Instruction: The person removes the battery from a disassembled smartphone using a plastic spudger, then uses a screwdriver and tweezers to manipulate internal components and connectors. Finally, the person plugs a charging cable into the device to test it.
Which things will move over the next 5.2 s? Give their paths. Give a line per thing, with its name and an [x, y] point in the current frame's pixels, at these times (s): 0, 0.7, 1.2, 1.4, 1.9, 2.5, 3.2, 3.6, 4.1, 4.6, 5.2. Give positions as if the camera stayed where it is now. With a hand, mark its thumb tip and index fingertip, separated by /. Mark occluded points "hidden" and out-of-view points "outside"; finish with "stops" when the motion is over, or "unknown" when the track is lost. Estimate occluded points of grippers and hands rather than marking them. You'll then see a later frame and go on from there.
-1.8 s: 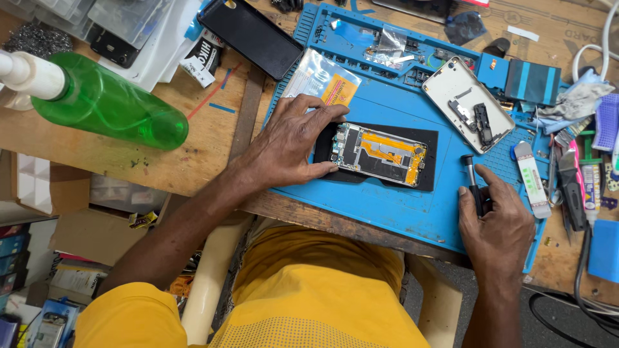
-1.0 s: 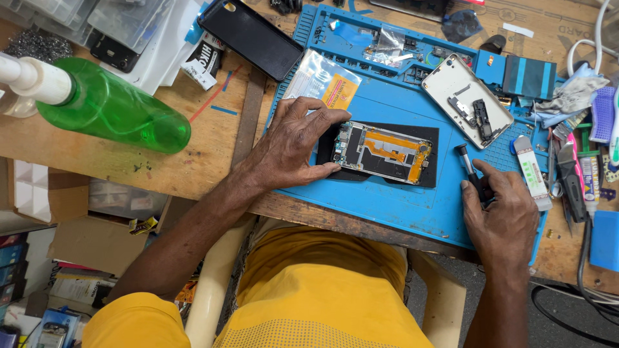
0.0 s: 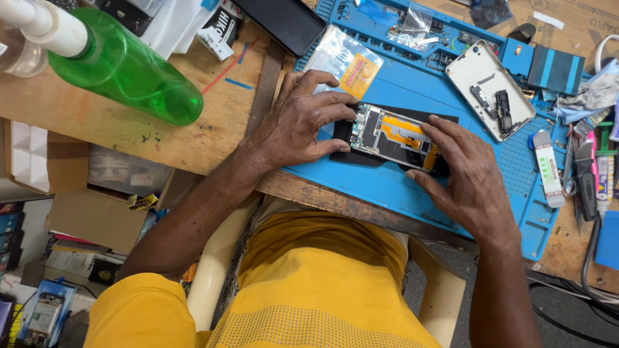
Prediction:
opened smartphone chassis: [395, 137] [398, 138] [397, 136] [398, 137] [390, 135] [372, 130] [368, 131] [369, 131] [366, 128] [395, 134] [392, 135]
black and silver screwdriver: [485, 166] [486, 166] [464, 170] [484, 172] [482, 184] [524, 186] stops
long metal tweezers: hidden hidden hidden hidden hidden [556, 172] [556, 172] [556, 172] [564, 173] [571, 186] [567, 225]
left hand: [344, 154]/[352, 117] [347, 151]/[369, 99] [343, 151]/[368, 101] [344, 152]/[367, 103] [340, 156]/[353, 106] [321, 149]/[341, 100] [318, 150]/[335, 104] [319, 151]/[338, 103] [316, 149]/[334, 102] [348, 159]/[362, 103] [346, 161]/[358, 104]
right hand: [410, 176]/[425, 125] [486, 183]/[499, 154] [449, 167]/[473, 165] [470, 166]/[495, 160] [471, 193]/[486, 178] [608, 184]/[613, 175] [561, 188]/[558, 173] [571, 197]/[569, 181] [560, 210]/[572, 194] [562, 215]/[577, 195] [578, 262]/[597, 236]

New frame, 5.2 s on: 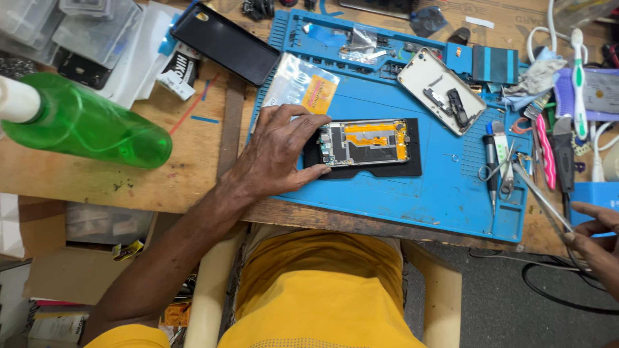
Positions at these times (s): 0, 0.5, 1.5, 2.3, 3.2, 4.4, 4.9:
long metal tweezers: [545, 201] [543, 206] [402, 212] [383, 226] [388, 214] [391, 225] [389, 222]
left hand: [325, 175]/[327, 120] [329, 181]/[331, 127] [336, 180]/[336, 128] [339, 181]/[336, 142] [343, 180]/[337, 141] [339, 180]/[336, 132] [336, 181]/[336, 130]
right hand: [563, 235]/[574, 207] [490, 206]/[508, 197] [368, 192]/[374, 176] [366, 202]/[371, 185] [368, 196]/[372, 176] [371, 202]/[375, 183] [368, 197]/[373, 177]

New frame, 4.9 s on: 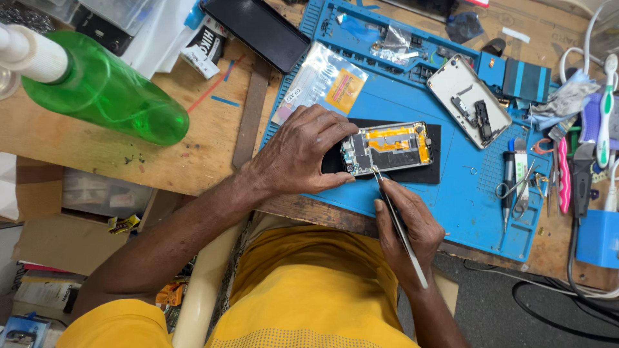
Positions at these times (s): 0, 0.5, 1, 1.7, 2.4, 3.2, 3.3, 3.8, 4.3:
opened smartphone chassis: [386, 148] [389, 147] [395, 145] [389, 140] [391, 142] [391, 142] [391, 141] [396, 135] [395, 135]
long metal tweezers: [400, 228] [439, 220] [452, 212] [410, 201] [387, 214] [381, 220] [380, 223] [386, 229] [400, 224]
phone motherboard: [356, 154] [356, 154] [356, 154] [356, 154] [356, 154] [356, 154] [356, 154] [356, 154] [374, 161]
left hand: [347, 180]/[354, 128] [343, 174]/[361, 126] [342, 168]/[366, 122] [344, 161]/[355, 103] [345, 167]/[356, 106] [347, 169]/[357, 110] [347, 168]/[357, 112] [347, 171]/[353, 126] [363, 175]/[365, 122]
right hand: [377, 200]/[386, 180] [413, 194]/[422, 177] [419, 182]/[429, 167] [373, 179]/[377, 161] [358, 187]/[364, 172] [359, 192]/[365, 177] [360, 195]/[366, 180] [373, 200]/[380, 187] [376, 197]/[386, 183]

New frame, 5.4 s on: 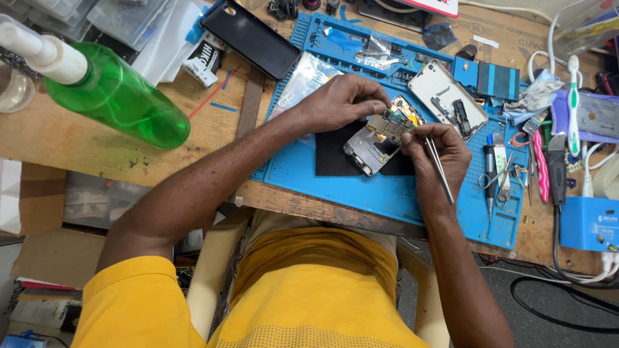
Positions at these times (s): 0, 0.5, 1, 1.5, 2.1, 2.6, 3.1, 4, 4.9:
opened smartphone chassis: [384, 138] [384, 138] [387, 136] [372, 149] [364, 149] stops
long metal tweezers: [440, 170] [442, 177] [401, 192] [441, 195] [452, 199] [461, 204] [480, 211] [474, 208] [468, 205]
phone motherboard: [395, 126] [394, 125] [344, 142] stops
left hand: [384, 109]/[389, 106] [364, 123]/[387, 109] [369, 193]/[358, 118] [331, 169]/[346, 114] [323, 168]/[335, 127] [329, 176]/[339, 138] [370, 184]/[397, 154] [368, 185]/[392, 159] [366, 183]/[392, 155]
right hand: [405, 135]/[414, 130] [407, 143]/[418, 138] [386, 175]/[388, 166] [415, 176]/[422, 168] [426, 178]/[436, 163] [445, 182]/[447, 165] [474, 199]/[457, 176] [462, 197]/[449, 178] [449, 188]/[446, 173]

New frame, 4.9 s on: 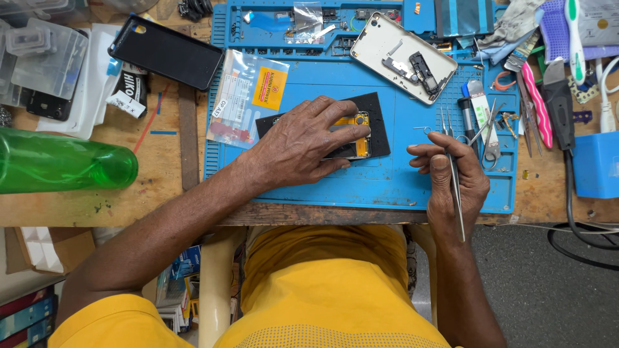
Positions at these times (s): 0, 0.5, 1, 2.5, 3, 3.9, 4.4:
long metal tweezers: [454, 174] [452, 175] [508, 186] [438, 138] [435, 137] [413, 126] [413, 126]
white charging cable: hidden hidden hidden hidden hidden [517, 226] [533, 269]
left hand: [346, 168]/[366, 131] [346, 166]/[368, 131] [348, 165]/[368, 132] [234, 127]/[221, 104] [234, 122]/[226, 97] [302, 255]/[302, 240] [395, 268]/[433, 232]
right hand: [434, 157]/[432, 138] [431, 153]/[431, 136] [461, 164]/[448, 149] [450, 154]/[460, 138] [453, 157]/[460, 143] [491, 224]/[504, 218] [520, 251]/[507, 251]

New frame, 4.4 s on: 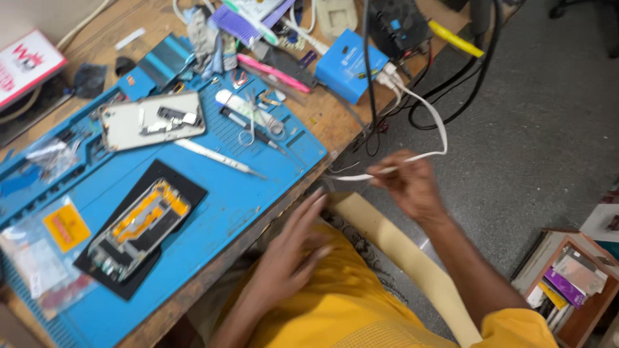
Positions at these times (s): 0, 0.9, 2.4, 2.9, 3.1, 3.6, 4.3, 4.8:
opened smartphone chassis: [138, 229] [138, 229] [162, 215] [146, 231] [137, 240] [140, 244] [146, 243] [153, 233]
white charging cable: [411, 159] [399, 203] [314, 206] [304, 218] [288, 225] [285, 231] stops
left hand: [325, 251]/[320, 202] [361, 223]/[370, 203] [217, 207]/[206, 176] [196, 235]/[189, 202] [192, 250]/[176, 220] [191, 251]/[178, 224] [198, 249]/[191, 219] [204, 239]/[202, 209]
right hand: [394, 156]/[389, 162] [402, 207]/[388, 188] [238, 166]/[228, 156] [224, 191]/[212, 183] [215, 205]/[201, 199] [209, 215]/[193, 211] [216, 213]/[202, 211] [225, 201]/[213, 201]

